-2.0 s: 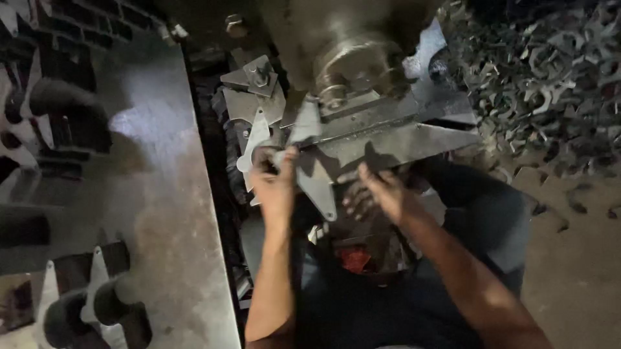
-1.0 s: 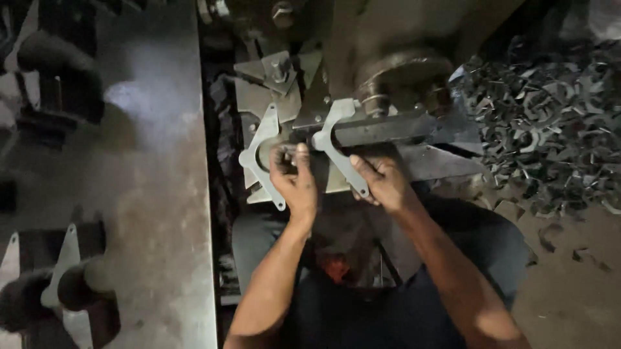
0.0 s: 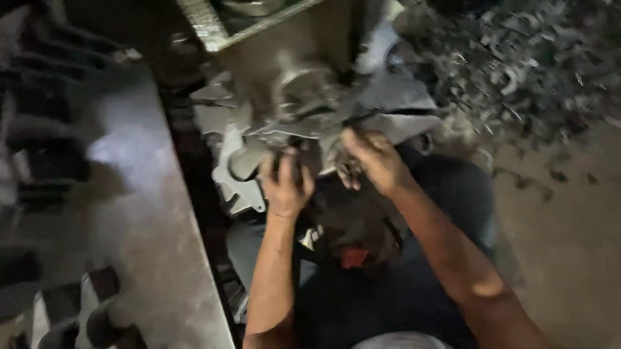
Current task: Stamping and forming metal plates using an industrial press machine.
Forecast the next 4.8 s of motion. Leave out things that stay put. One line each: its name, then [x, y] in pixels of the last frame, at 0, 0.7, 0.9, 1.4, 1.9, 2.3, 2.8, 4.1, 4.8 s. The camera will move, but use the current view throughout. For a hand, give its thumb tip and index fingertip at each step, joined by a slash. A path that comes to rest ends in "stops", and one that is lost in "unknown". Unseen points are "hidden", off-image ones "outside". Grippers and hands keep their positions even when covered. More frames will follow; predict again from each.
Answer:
curved metal plate: [309, 136] [330, 145] [369, 115] [376, 101] [382, 95] [388, 92] [341, 102] [325, 125] hidden
curved metal plate: [225, 173] [225, 173] [225, 173] [225, 173] [225, 173] [225, 173] [225, 173] [241, 171] [286, 175]
left hand: [302, 163]/[288, 152] [323, 142]/[324, 132] [340, 143]/[342, 131] [342, 155]/[345, 141] [342, 150]/[344, 143] [372, 125]/[379, 104] [329, 150]/[302, 133] [246, 171]/[221, 174] [279, 162]/[269, 170]
right hand: [354, 129]/[334, 159] [380, 171]/[366, 174] [365, 169]/[348, 165] [360, 150]/[355, 141] [358, 135]/[353, 127] [395, 126]/[404, 114] [381, 136]/[374, 119] [365, 139]/[365, 125] [335, 184]/[334, 203]

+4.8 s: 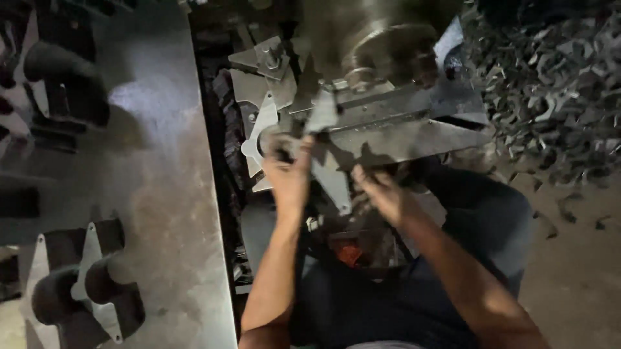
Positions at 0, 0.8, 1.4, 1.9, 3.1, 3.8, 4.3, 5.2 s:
curved metal plate: [309, 155] [325, 131] [354, 125] [346, 135] [427, 91] [423, 92] [431, 94] [423, 91]
left hand: [308, 140]/[297, 146] [317, 141]/[310, 142] [339, 143]/[333, 128] [337, 135]/[338, 126] [361, 143]/[362, 133] [360, 144]/[363, 137] [360, 145]/[364, 137] [374, 159]/[366, 153]
right hand: [360, 170]/[354, 190] [356, 144]/[351, 164] [391, 135]/[370, 143] [392, 165]/[383, 174] [378, 147]/[376, 129] [380, 145]/[373, 126] [379, 142]/[378, 138] [379, 132]/[373, 123]

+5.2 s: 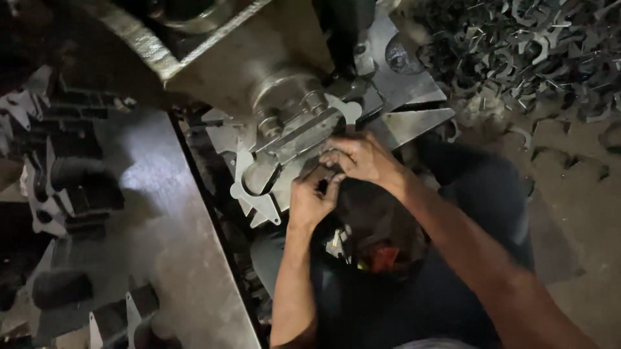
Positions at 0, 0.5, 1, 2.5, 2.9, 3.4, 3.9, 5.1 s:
curved metal plate: [347, 110] [331, 127] [298, 134] [356, 132] hidden hidden hidden hidden
curved metal plate: [241, 189] [241, 189] [241, 189] [236, 193] [252, 179] [288, 156] [281, 153] [326, 120]
left hand: [338, 176]/[330, 173] [318, 150]/[321, 127] [294, 170]/[273, 164] [230, 192]/[224, 207] [239, 179]/[234, 191] [275, 167]/[282, 175] [276, 170]/[274, 175] [305, 158]/[305, 148]
right hand: [334, 151]/[325, 145] [354, 141]/[363, 125] [336, 148]/[333, 138] [385, 132]/[381, 124] [360, 144]/[356, 162] [308, 166]/[311, 184] [299, 162]/[304, 177] [320, 162]/[309, 157]

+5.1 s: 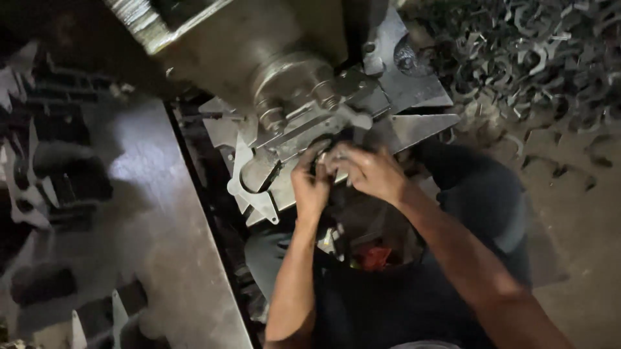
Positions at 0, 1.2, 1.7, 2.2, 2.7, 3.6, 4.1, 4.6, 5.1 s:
curved metal plate: [349, 116] [341, 106] [313, 119] [320, 124] [321, 125] hidden hidden hidden hidden
curved metal plate: [238, 185] [238, 185] [238, 185] [238, 185] [238, 185] [244, 175] [284, 163] [281, 155] [304, 141]
left hand: [326, 157]/[326, 146] [325, 135]/[329, 109] [310, 159]/[286, 152] [305, 156]/[293, 155] [301, 158]/[283, 152] [232, 174]/[227, 185] [276, 169]/[279, 176] [278, 173]/[270, 174] [295, 162]/[283, 143]
right hand: [342, 163]/[331, 156] [352, 140]/[353, 127] [350, 143]/[346, 128] [359, 131]/[349, 120] [351, 133]/[363, 120] [345, 155]/[340, 170] [310, 170]/[314, 188] [307, 163]/[308, 177] [336, 149]/[326, 161]

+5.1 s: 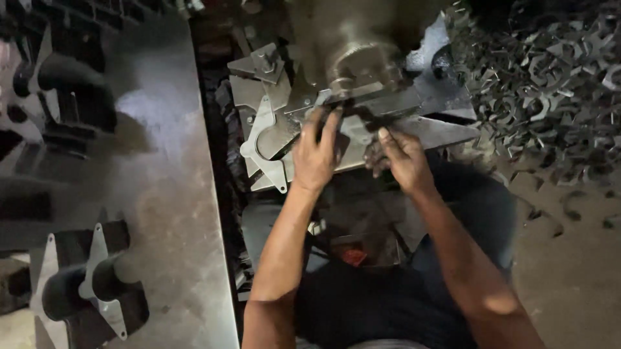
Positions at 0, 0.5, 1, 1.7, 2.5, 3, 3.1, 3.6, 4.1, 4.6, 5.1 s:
curved metal plate: [354, 114] [350, 116] [410, 85] [395, 88] [372, 94] [370, 96] [369, 99] [343, 101] hidden hidden hidden
curved metal plate: [251, 148] [251, 148] [251, 148] [251, 148] [251, 148] [251, 148] [251, 148] [256, 146] [270, 139] [325, 138] [320, 130]
left hand: [339, 134]/[337, 110] [342, 134]/[345, 139] [353, 136]/[354, 129] [377, 124]/[389, 104] [338, 131]/[336, 129] [341, 130]/[338, 132] [339, 129]/[337, 129] [257, 152]/[243, 154] [272, 133]/[258, 138] [322, 144]/[319, 148] [318, 148]/[310, 144]
right hand: [384, 130]/[367, 141] [380, 158]/[366, 159] [383, 133]/[380, 122] [397, 117]/[412, 100] [405, 116]/[400, 100] [406, 116]/[402, 100] [402, 115]/[401, 100] [375, 119]/[384, 108] [439, 121]/[408, 136] [352, 152]/[345, 170] [350, 143]/[342, 160]

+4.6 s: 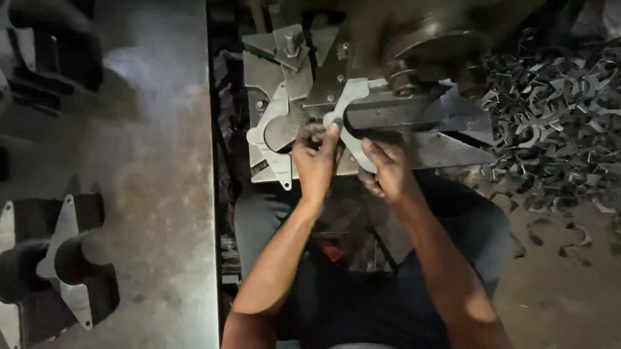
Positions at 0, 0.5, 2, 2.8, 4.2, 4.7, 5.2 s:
curved metal plate: [338, 121] [336, 111] [431, 93] [425, 75] [385, 85] [356, 95] hidden
curved metal plate: [259, 137] [259, 137] [259, 137] [259, 137] [259, 137] [249, 129] [246, 129]
left hand: [334, 127]/[329, 131] [332, 131]/[323, 125] [366, 129]/[366, 115] [387, 119]/[406, 101] [351, 112]/[352, 110] [247, 119]/[223, 116] [231, 115]/[217, 118]
right hand: [366, 140]/[353, 158] [365, 129]/[353, 146] [401, 132]/[399, 125] [428, 103]/[447, 86] [422, 113]/[417, 98] [381, 111]/[392, 98] [454, 110]/[438, 120]

